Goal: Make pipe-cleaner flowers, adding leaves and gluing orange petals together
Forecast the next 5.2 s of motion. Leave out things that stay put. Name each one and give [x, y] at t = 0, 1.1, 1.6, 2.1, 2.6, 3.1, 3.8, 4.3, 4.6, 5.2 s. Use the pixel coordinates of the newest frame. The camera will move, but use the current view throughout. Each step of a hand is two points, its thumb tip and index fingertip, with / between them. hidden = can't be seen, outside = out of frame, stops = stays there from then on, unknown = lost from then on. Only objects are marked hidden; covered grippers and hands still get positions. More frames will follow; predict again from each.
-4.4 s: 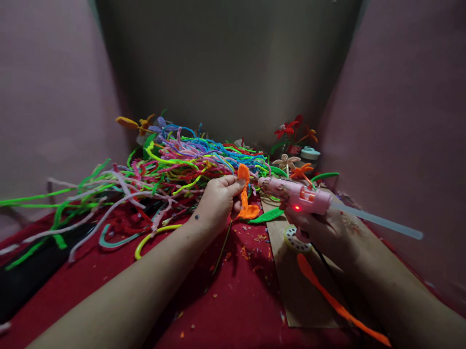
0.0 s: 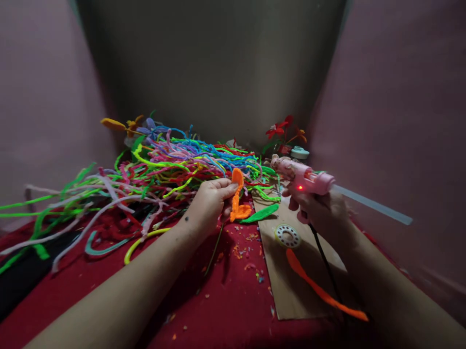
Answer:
orange pipe-cleaner petal with stem: [311, 283] [311, 283] [311, 283] [311, 283] [311, 283] [311, 283] [311, 283] [311, 283] [311, 283] [300, 264]

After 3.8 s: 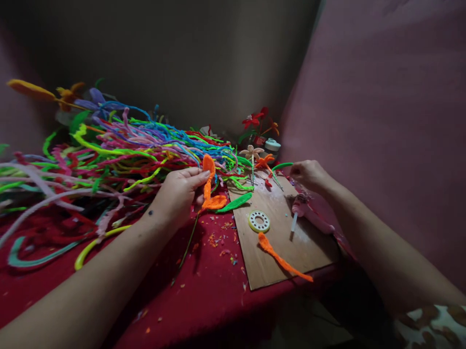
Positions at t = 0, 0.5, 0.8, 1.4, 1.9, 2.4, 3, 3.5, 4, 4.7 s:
orange pipe-cleaner petal with stem: [209, 173] [211, 174] [211, 173] [214, 177] [214, 176] [207, 173] [204, 170] [212, 174] [217, 177] [218, 179]
orange pipe-cleaner petal with stem: [277, 257] [277, 257] [277, 257] [269, 247] [272, 235] [246, 169] [232, 174] [233, 177] [231, 179] [229, 181]
left hand: [214, 177]/[211, 182] [216, 177]/[211, 185] [216, 178]/[210, 184] [219, 181]/[217, 183] [217, 178]/[215, 186] [214, 172]/[208, 183] [212, 170]/[207, 180] [218, 174]/[212, 188] [219, 180]/[215, 193] [219, 181]/[215, 194]
right hand: [292, 175]/[290, 179] [308, 196]/[307, 193] [342, 223]/[339, 227] [278, 254]/[276, 253] [273, 245]/[270, 239] [239, 184]/[240, 182] [225, 180]/[224, 178] [231, 185]/[228, 186] [229, 187]/[232, 192] [227, 188]/[231, 195]

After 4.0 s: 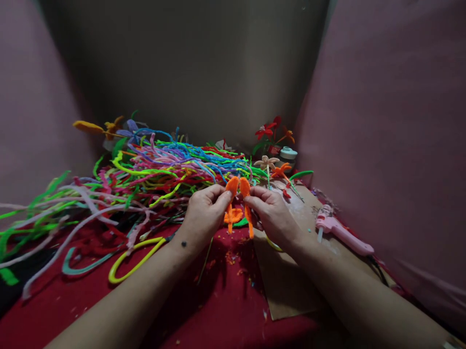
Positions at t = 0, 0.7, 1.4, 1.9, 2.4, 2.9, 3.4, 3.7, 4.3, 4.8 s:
orange pipe-cleaner petal with stem: [232, 191] [232, 193] [233, 193] [233, 193] [232, 193] [232, 193] [237, 194] [237, 193] [238, 200] [239, 201]
orange pipe-cleaner petal with stem: [245, 193] [244, 195] [242, 194] [241, 194] [240, 194] [240, 194] [245, 195] [246, 195] [243, 203] [242, 205]
left hand: [234, 194]/[230, 207] [234, 195]/[231, 208] [234, 196]/[233, 207] [233, 198]/[233, 207] [233, 197]/[235, 205] [235, 197]/[239, 200] [237, 199]/[238, 203] [240, 200]/[237, 204] [238, 200]/[239, 194] [235, 199]/[236, 201]
right hand: [244, 200]/[247, 206] [242, 201]/[246, 209] [243, 204]/[241, 207] [241, 202]/[234, 206] [240, 201]/[229, 204] [240, 198]/[233, 209] [235, 200]/[240, 213] [236, 206]/[240, 214] [247, 217]/[248, 225] [242, 213]/[246, 224]

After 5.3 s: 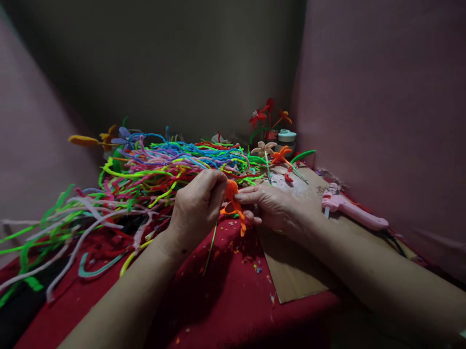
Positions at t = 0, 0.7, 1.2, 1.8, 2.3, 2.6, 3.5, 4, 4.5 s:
orange pipe-cleaner petal with stem: [229, 190] [231, 189] [234, 178] [236, 180] [233, 180] [230, 181] [230, 187] [230, 189] [232, 180]
orange pipe-cleaner petal with stem: [234, 193] [236, 191] [240, 179] [243, 181] [240, 181] [237, 182] [235, 189] [235, 190] [240, 182]
left hand: [226, 186]/[226, 189] [227, 187]/[227, 190] [227, 191]/[231, 190] [231, 197]/[241, 195] [226, 193]/[234, 193] [223, 190]/[228, 192] [222, 190]/[225, 193] [224, 191]/[226, 194] [213, 177]/[211, 169]
right hand: [233, 199]/[238, 200] [237, 201]/[245, 204] [241, 181]/[234, 184] [248, 180]/[236, 180] [243, 183]/[233, 185] [240, 186]/[233, 192] [237, 194]/[236, 204] [237, 196]/[241, 208] [234, 187]/[232, 198]

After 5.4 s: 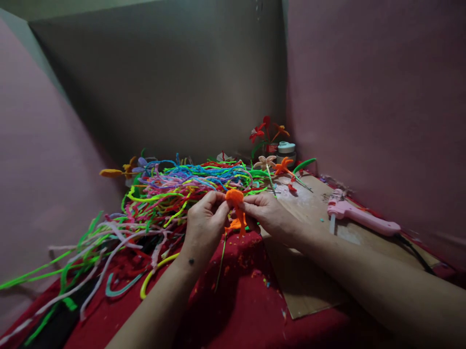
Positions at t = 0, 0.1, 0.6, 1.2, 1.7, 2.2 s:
left hand: [233, 202]/[233, 206] [234, 203]/[234, 206] [234, 202]/[230, 198] [228, 195]/[228, 198] stops
right hand: [231, 203]/[235, 219] [232, 204]/[233, 217] [236, 199]/[237, 215] [251, 192]/[241, 188] [250, 193]/[241, 187] [249, 195]/[241, 193]

